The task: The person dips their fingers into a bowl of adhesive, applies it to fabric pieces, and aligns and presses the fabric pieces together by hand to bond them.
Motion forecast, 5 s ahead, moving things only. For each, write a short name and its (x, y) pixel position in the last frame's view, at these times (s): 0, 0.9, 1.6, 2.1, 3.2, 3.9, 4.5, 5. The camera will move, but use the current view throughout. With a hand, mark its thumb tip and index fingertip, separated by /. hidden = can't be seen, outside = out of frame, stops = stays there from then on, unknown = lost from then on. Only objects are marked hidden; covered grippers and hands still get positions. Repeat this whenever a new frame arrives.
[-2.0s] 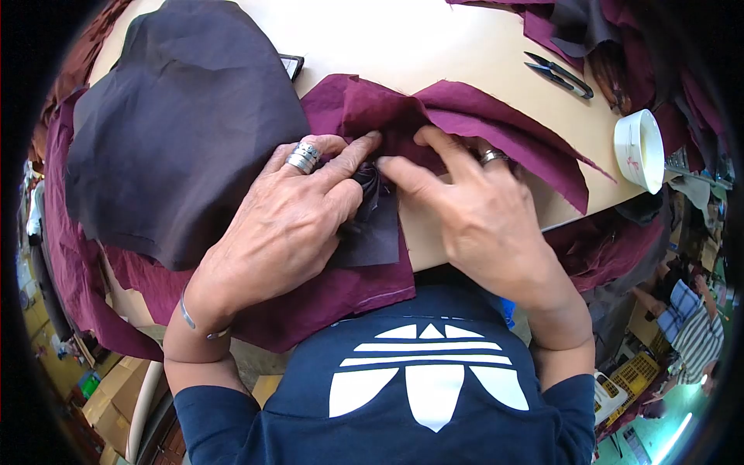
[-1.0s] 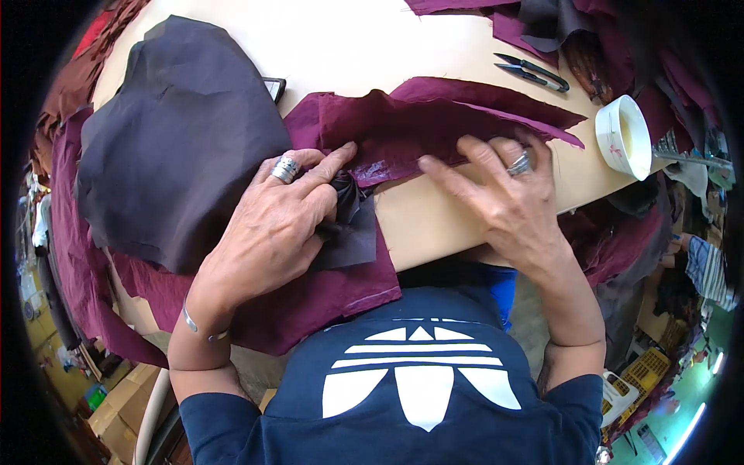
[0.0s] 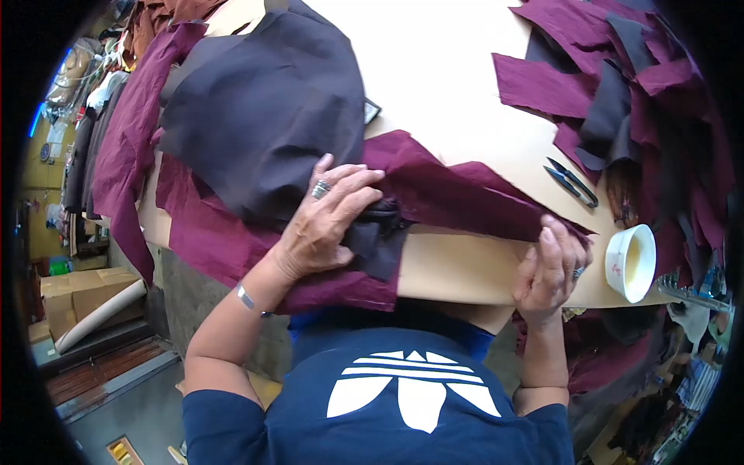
maroon and dark gray fabric garment piece: (296, 174) (291, 141) (265, 119) (270, 99) (304, 80) (281, 95) stops
left hand: (351, 237)/(378, 194) (297, 183)/(305, 165) (235, 87)/(245, 79) (285, 59)/(299, 38) (239, 47)/(257, 30) (451, 169)/(456, 138) (423, 145)/(434, 136) (412, 139)/(422, 160)
right hand: (537, 248)/(539, 228) (509, 157)/(487, 102) (469, 139)/(468, 90) (561, 142)/(536, 100) (606, 155)/(575, 113) (572, 192)/(496, 124) (350, 272)/(400, 174) (369, 267)/(377, 198)

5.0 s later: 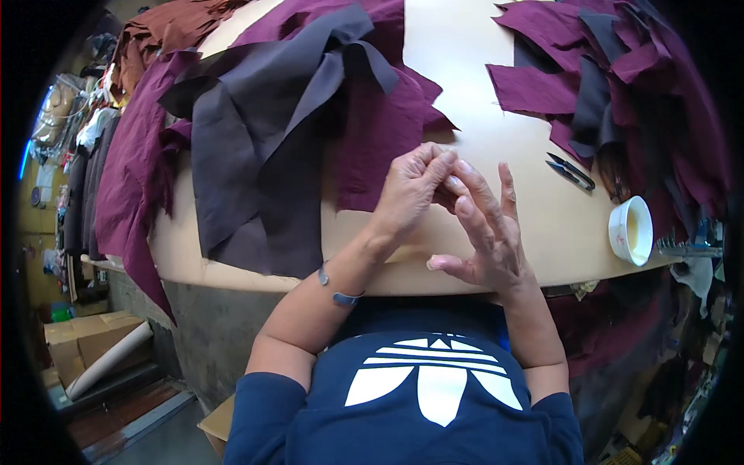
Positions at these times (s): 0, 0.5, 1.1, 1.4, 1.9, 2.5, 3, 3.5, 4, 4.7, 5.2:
left hand: (446, 150)/(454, 167) (470, 179)/(467, 199) (449, 151)/(453, 181) (457, 150)/(450, 146) (436, 144)/(443, 148) (432, 138)/(438, 148) (399, 119)/(418, 149) (454, 158)/(454, 174) (495, 197)/(505, 173) (467, 178)/(463, 207) (484, 190)/(484, 195)
right hand: (424, 267)/(438, 201) (452, 283)/(496, 195) (500, 257)/(519, 159) (587, 186)/(520, 135) (532, 232)/(485, 146) (539, 220)/(490, 133) (577, 189)/(508, 128) (573, 177)/(499, 130) (534, 189)/(481, 136) (638, 290)/(649, 288) (599, 274)/(606, 274)

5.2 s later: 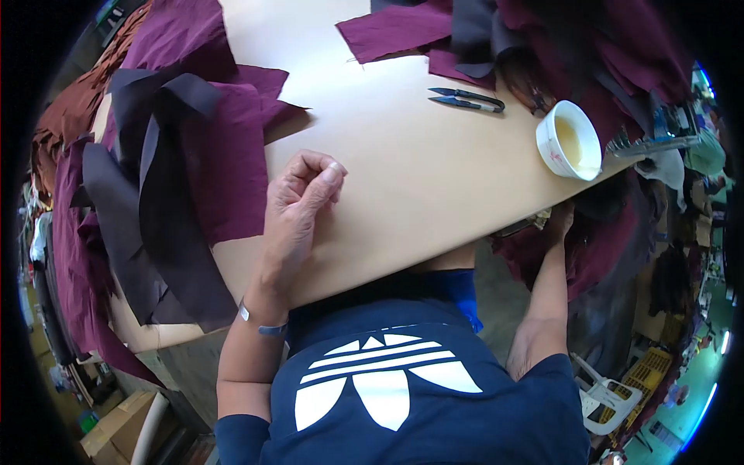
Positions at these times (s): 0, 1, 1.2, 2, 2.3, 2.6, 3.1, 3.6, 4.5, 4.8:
left hand: (332, 168)/(338, 172) (345, 180)/(348, 186) (350, 184)/(352, 188) (345, 176)/(348, 199) (365, 237)/(359, 243) (420, 283)/(425, 231) (403, 252)/(403, 246) (337, 210)/(345, 183) (251, 147)/(274, 134) (279, 155)/(289, 153)
right hand: (555, 196)/(562, 193) (544, 199)/(551, 190) (543, 202)/(550, 194) (614, 217)/(634, 193) (532, 219)/(490, 144) (453, 250)/(410, 138) (397, 252)/(396, 135) (375, 235)/(392, 124) (284, 156)/(276, 72) (295, 163)/(269, 95)

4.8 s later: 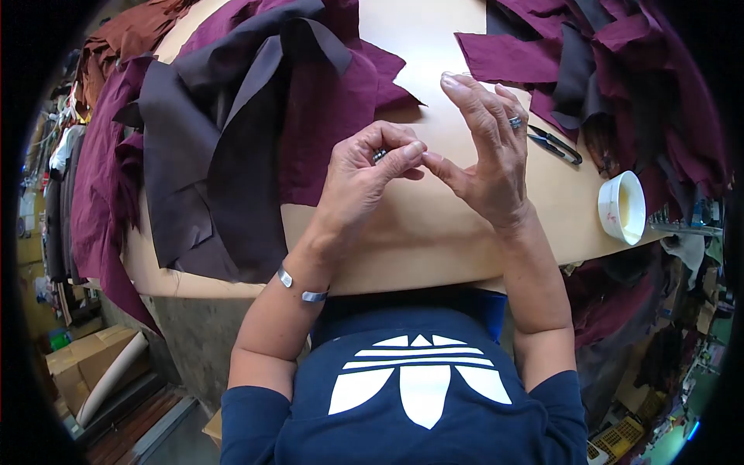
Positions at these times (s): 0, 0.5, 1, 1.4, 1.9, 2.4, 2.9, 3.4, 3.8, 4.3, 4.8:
left hand: (416, 143)/(420, 143) (419, 159)/(413, 161) (405, 137)/(412, 138) (431, 179)/(427, 168) (371, 139)/(387, 159) (377, 141)/(395, 161) (400, 136)/(419, 135) (428, 159)/(423, 153) (412, 154)/(423, 154) (413, 160)/(427, 187) (418, 163)/(426, 180)
right hand: (418, 155)/(441, 85) (416, 170)/(432, 97) (417, 168)/(439, 91) (410, 171)/(413, 106) (414, 176)/(432, 92) (418, 180)/(456, 73) (416, 170)/(450, 74) (422, 160)/(449, 79) (416, 172)/(449, 81) (423, 193)/(407, 89) (413, 188)/(410, 91)

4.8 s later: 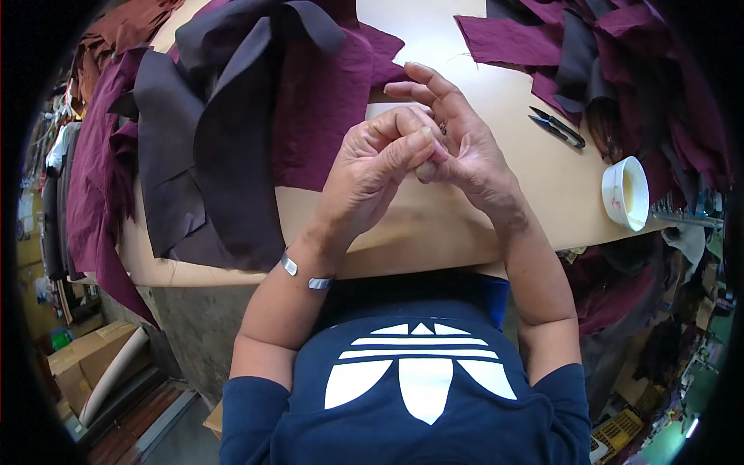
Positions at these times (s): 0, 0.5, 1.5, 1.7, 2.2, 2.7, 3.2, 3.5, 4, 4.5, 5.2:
left hand: (420, 132)/(428, 151) (364, 96)/(389, 130) (394, 102)/(404, 107) (380, 100)/(395, 118) (412, 112)/(410, 84) (359, 96)/(427, 137) (423, 130)/(437, 92) (422, 136)/(457, 106) (447, 157)/(449, 93) (355, 101)/(396, 120) (392, 97)/(440, 92)
right hand: (414, 159)/(409, 66) (444, 140)/(429, 60) (551, 137)/(437, 95) (543, 132)/(438, 100) (518, 161)/(430, 105) (373, 257)/(385, 126) (417, 228)/(400, 119) (521, 191)/(407, 127) (553, 152)/(424, 123) (359, 252)/(374, 133) (456, 217)/(412, 93)

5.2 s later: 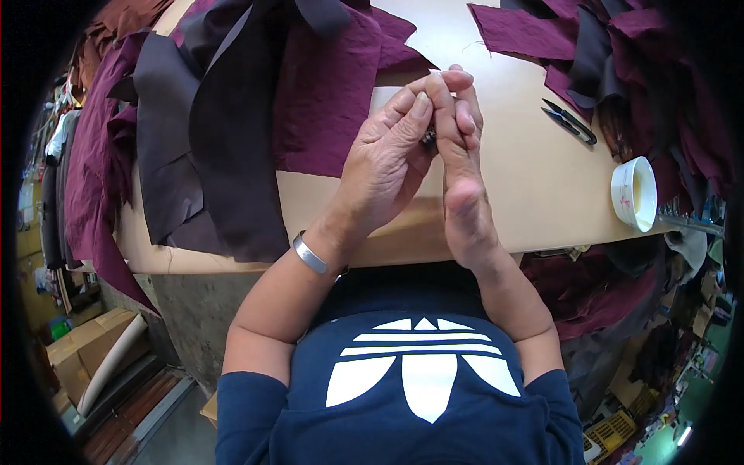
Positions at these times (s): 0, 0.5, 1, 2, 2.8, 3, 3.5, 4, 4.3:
left hand: (407, 76)/(457, 75) (347, 77)/(389, 111) (384, 77)/(409, 102) (390, 79)/(420, 95) (378, 74)/(406, 103) (334, 65)/(369, 118) (388, 84)/(395, 80) (432, 104)/(430, 88) (430, 95)/(431, 110)
right hand: (478, 205)/(428, 75) (372, 244)/(375, 109) (371, 229)/(390, 109) (489, 199)/(406, 97) (517, 179)/(423, 94) (560, 141)/(458, 81) (559, 131)/(473, 81) (608, 193)/(510, 76) (578, 268)/(495, 88)

